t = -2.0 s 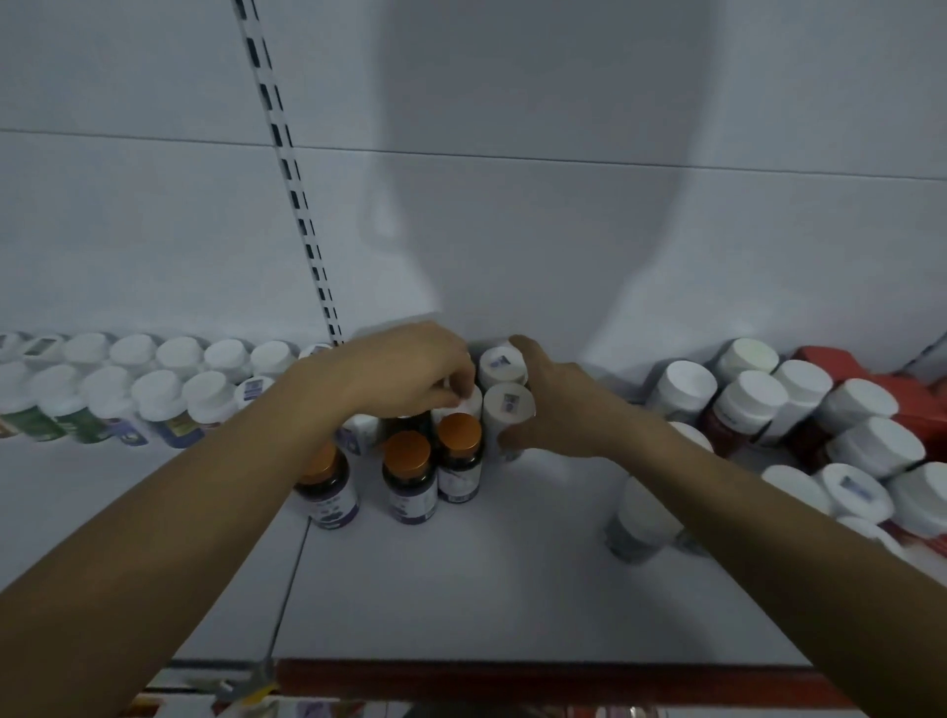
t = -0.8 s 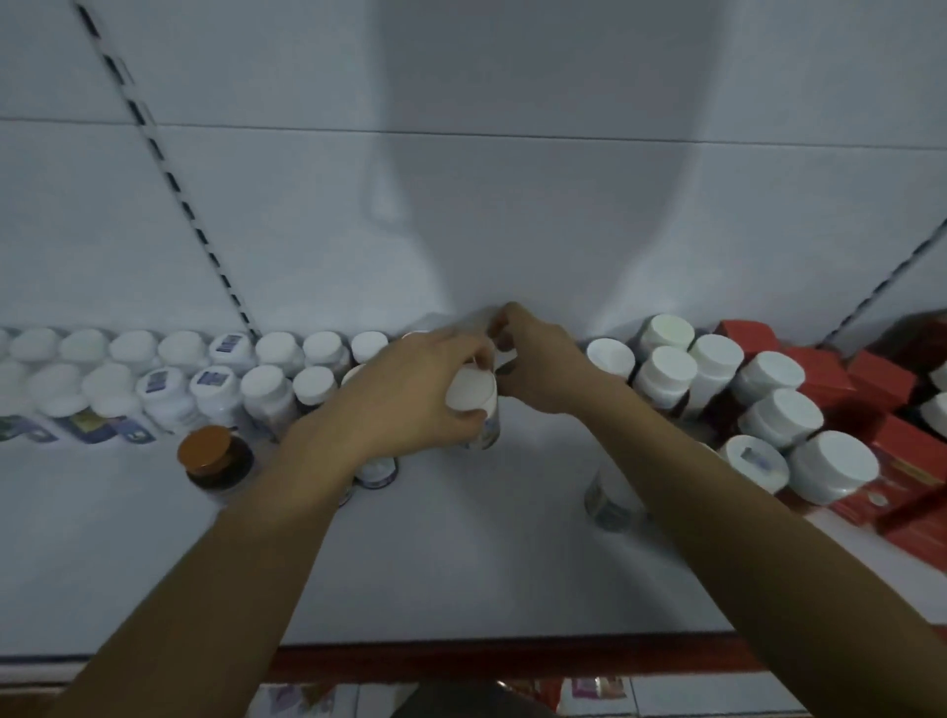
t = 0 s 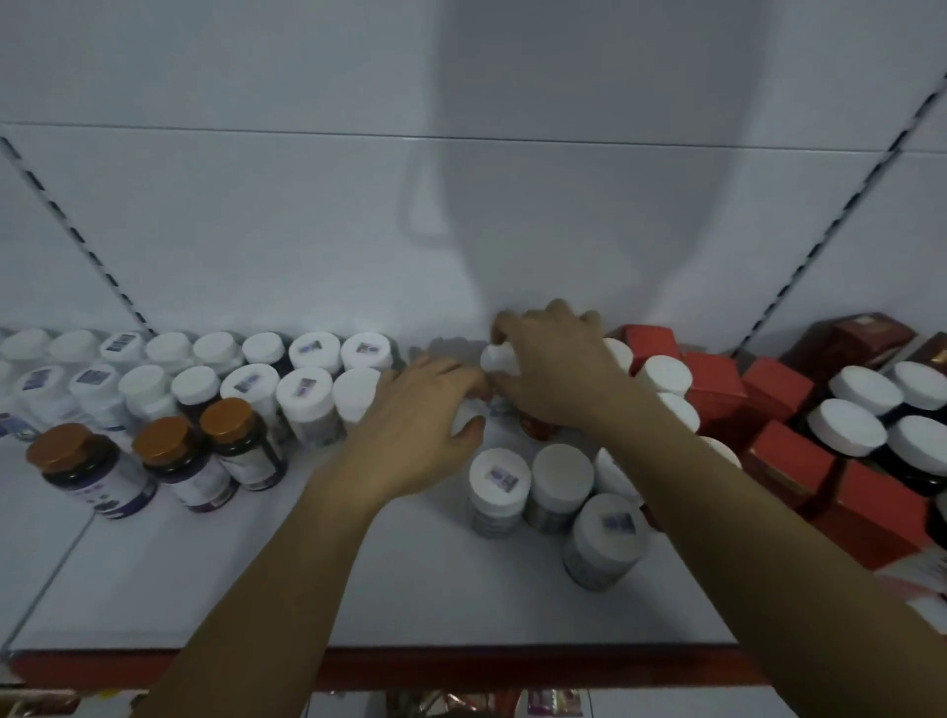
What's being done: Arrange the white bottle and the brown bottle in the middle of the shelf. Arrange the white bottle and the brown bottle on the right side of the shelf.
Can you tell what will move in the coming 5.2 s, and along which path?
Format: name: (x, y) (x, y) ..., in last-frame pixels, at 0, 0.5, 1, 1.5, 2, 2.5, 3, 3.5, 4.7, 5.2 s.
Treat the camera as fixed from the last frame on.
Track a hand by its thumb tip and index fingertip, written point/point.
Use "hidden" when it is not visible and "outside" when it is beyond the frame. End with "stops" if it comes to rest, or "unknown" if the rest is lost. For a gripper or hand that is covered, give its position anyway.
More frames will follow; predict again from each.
white bottle with stickered cap: (497, 490) (484, 457) (423, 413) (422, 407) (416, 404) stops
white bottle with plain cap: (500, 367) (495, 369) (443, 358) (412, 354) stops
white bottle with plain cap: (559, 486) (559, 486) (559, 486) (559, 486) (559, 486) (561, 488) (436, 350) (480, 361) (463, 356) (463, 356)
white bottle with stickered cap: (605, 540) (605, 540) (605, 540) (605, 540) (605, 540) (605, 539) (502, 422) (480, 425) (465, 403) (463, 406)
left hand: (487, 417)/(489, 400) (508, 491)/(501, 443) (405, 436)/(429, 392) (405, 432)/(416, 394) (475, 443)/(485, 406) (560, 517)/(556, 491) (436, 369)/(421, 336) (470, 375)/(491, 354) (487, 441)/(455, 344) (427, 418)/(427, 352)
right hand: (496, 368)/(505, 339) (501, 373)/(507, 356) (437, 364)/(450, 343) (426, 366)/(421, 339) (543, 370)/(524, 352) (573, 539)/(617, 524) (473, 417)/(502, 392) (465, 423)/(482, 397) (487, 430)/(496, 405) (474, 433)/(485, 419)

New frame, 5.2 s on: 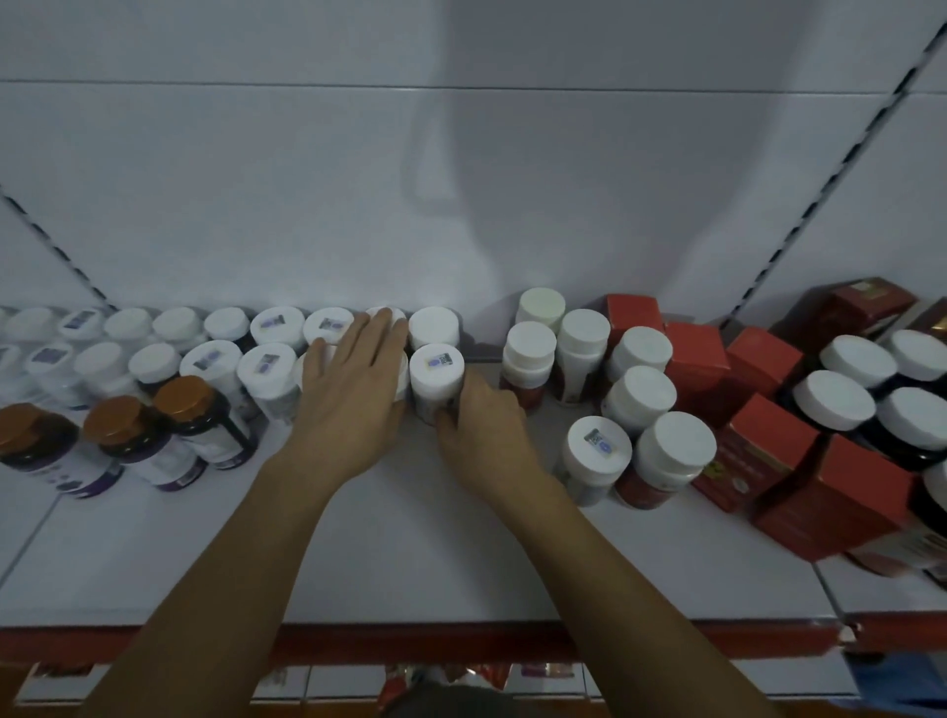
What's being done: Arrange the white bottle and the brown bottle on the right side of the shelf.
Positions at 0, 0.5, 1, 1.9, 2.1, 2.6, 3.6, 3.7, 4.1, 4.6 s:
white bottle with stickered cap: (592, 459) (571, 458) (571, 409) (486, 340) stops
red-brown bottle with white cap: (527, 363) (527, 363) (508, 360) (442, 417) (498, 421) (600, 419) (720, 453) (714, 449) stops
red-brown bottle with white cap: (636, 401) (636, 401) (636, 401) (636, 401) (643, 400) (659, 399) (744, 390) stops
left hand: (397, 394)/(395, 325) (508, 373)/(522, 308) (511, 360)/(510, 323) (449, 420)/(454, 373) (509, 420)/(516, 380) (624, 467)/(614, 346) (708, 505)/(695, 423) (644, 492)/(616, 420) (489, 444)/(465, 387) (67, 451)/(40, 389)
right hand: (445, 409)/(457, 394) (544, 403)/(546, 374) (575, 423)/(568, 339) (511, 353)/(489, 307) (566, 371)/(562, 340) (656, 404)/(670, 364) (789, 398)/(766, 375) (782, 368)/(757, 354) (578, 378)/(562, 371) (222, 429)/(198, 378)

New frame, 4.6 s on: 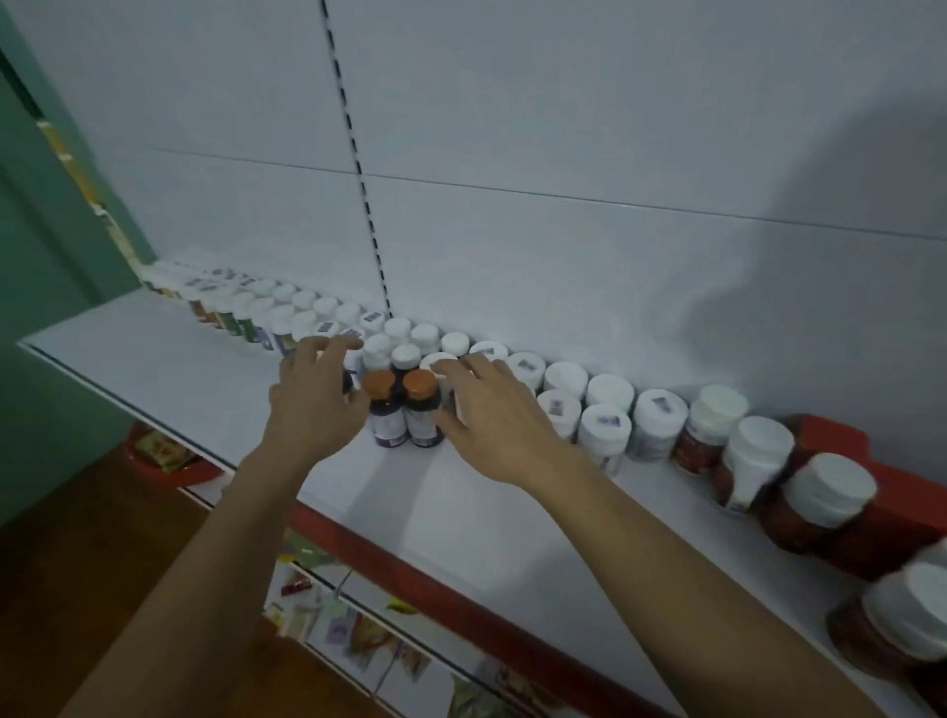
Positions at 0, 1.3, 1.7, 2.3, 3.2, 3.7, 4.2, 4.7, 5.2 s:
brown bottle with orange cap: (400, 427) (400, 427) (450, 452) (522, 469) (628, 480) (648, 489) (649, 493) (674, 510) (694, 511)
brown bottle with orange cap: (385, 409) (553, 457) (513, 466) (642, 475) (656, 428) stops
brown bottle with orange cap: (423, 409) (576, 509) (535, 514) (669, 526) (712, 487) (693, 491) stops
red-brown bottle with cream cap: (709, 428) (709, 428) (709, 428) (709, 428) (709, 428) (711, 422) (797, 399) (818, 440) (850, 460)
left hand: (353, 391)/(354, 350) (400, 310)/(421, 316) (434, 459)/(479, 450) (535, 489)/(545, 450) (649, 502)/(646, 467) (663, 508)/(668, 462) (666, 507)/(680, 466) (692, 520)/(713, 479) (712, 525)/(726, 482)
right hand: (442, 409)/(438, 371) (544, 451)/(561, 439) (503, 461)/(518, 446) (636, 466)/(646, 445) (693, 448)/(712, 432) (719, 391)/(735, 372) (799, 388)/(821, 359) (828, 443)/(809, 404) (859, 444)/(843, 417)

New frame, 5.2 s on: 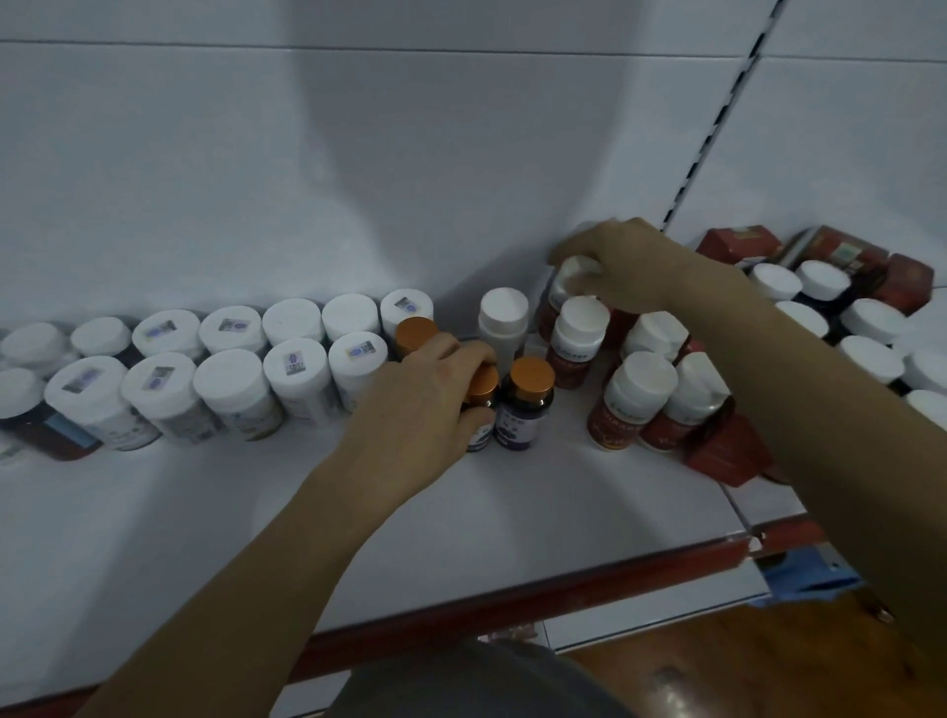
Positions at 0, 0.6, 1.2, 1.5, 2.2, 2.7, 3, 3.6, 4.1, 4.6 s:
brown bottle with orange cap: (478, 406) (498, 378) (429, 374) (418, 359) stops
brown bottle with orange cap: (416, 338) (435, 314) (450, 295) stops
brown bottle with orange cap: (522, 403) (522, 403) (479, 344) (461, 350) (467, 346) stops
red-brown bottle with white cap: (630, 400) (630, 400) (630, 400) (630, 400) (630, 400) (630, 400) (630, 400) (630, 400) (643, 397) (585, 388)
red-brown bottle with cream cap: (567, 292) (573, 283) (578, 274) (578, 274) (578, 274) (578, 274) (579, 275) (579, 277) (579, 278) (559, 301)
red-brown bottle with white cap: (502, 324) (557, 319) (552, 314) (552, 314) (552, 314) (538, 337) (537, 340) (500, 298) (507, 282) (507, 282)
red-brown bottle with white cap: (576, 340) (576, 340) (576, 340) (576, 340) (576, 340) (576, 340) (576, 340) (576, 340) (690, 337) hidden
left hand: (496, 406)/(493, 361) (504, 372)/(500, 331) (461, 300)/(450, 253) (442, 379)/(433, 303) (416, 411)/(414, 277) (392, 424)/(407, 297) (380, 405)/(385, 290) (473, 352)/(473, 279) (658, 369)/(630, 332) (614, 383)/(600, 348)
right hand: (569, 276)/(552, 257) (546, 321)/(518, 303) (481, 337)/(472, 297) (443, 371)/(463, 287) (430, 390)/(465, 302) (509, 347)/(497, 291) (500, 325)/(484, 286) (510, 296)/(486, 255) (595, 312)/(591, 295) (563, 325)/(543, 299)

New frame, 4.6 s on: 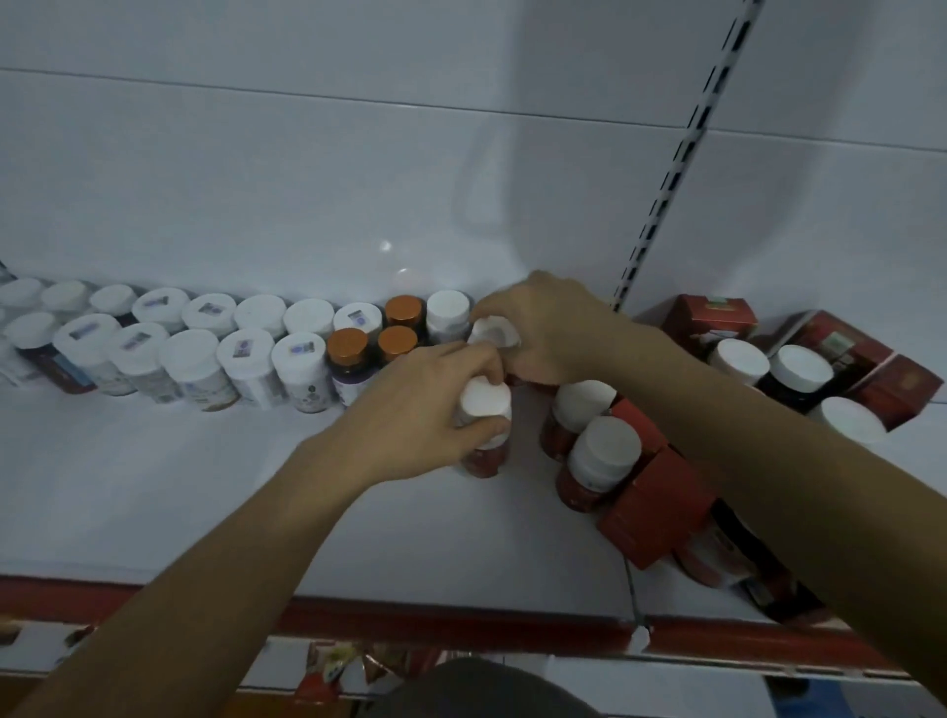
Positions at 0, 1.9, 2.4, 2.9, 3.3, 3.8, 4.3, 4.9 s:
red-brown bottle with white cap: (484, 425) (500, 379) (493, 370) stops
red-brown bottle with cream cap: (493, 338) (495, 313) stops
red-brown bottle with white cap: hidden hidden (484, 361) (484, 361) (484, 361) (484, 361) (465, 359) (446, 357)
red-brown bottle with white cap: (574, 416) hidden (569, 312) (555, 305) (589, 339) (544, 313) (562, 321) (552, 320)
red-brown bottle with white cap: (598, 462) (598, 462) (599, 459) (558, 418) (544, 380) (550, 374) (543, 374) (537, 377)
left hand: (505, 425)/(497, 388) (499, 369)/(514, 335) (630, 485)/(631, 434) (588, 415)/(598, 376) (564, 372)/(568, 328) (546, 383)/(570, 347) (494, 362)/(496, 321) (454, 372)/(461, 345)

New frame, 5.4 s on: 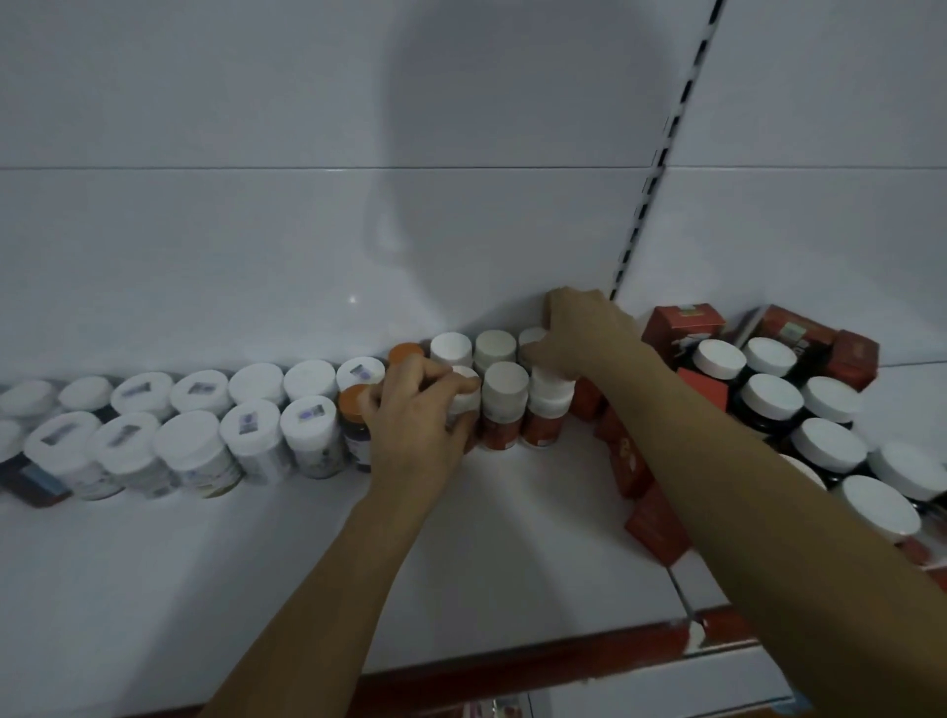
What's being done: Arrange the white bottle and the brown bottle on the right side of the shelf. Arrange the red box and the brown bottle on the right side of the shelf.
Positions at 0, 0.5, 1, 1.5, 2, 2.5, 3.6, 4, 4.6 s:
red box: (657, 527) (657, 527) (657, 527) (657, 527) (657, 527) (657, 527) (626, 440) (444, 465) (423, 472)
left hand: (471, 419)/(473, 387) (472, 415)/(471, 388) (470, 417)/(467, 389) (469, 415)/(466, 389) (468, 416)/(469, 381) (549, 390)/(553, 360) (545, 346)/(559, 328) (347, 417)/(384, 389) (457, 390)/(454, 337)
right hand: (531, 340)/(552, 324) (530, 350)/(558, 346) (518, 345)/(551, 345) (526, 389)/(556, 353) (528, 414)/(553, 358) (643, 418)/(643, 381) (628, 430)/(579, 334) (454, 473)/(435, 421) (547, 400)/(522, 327)

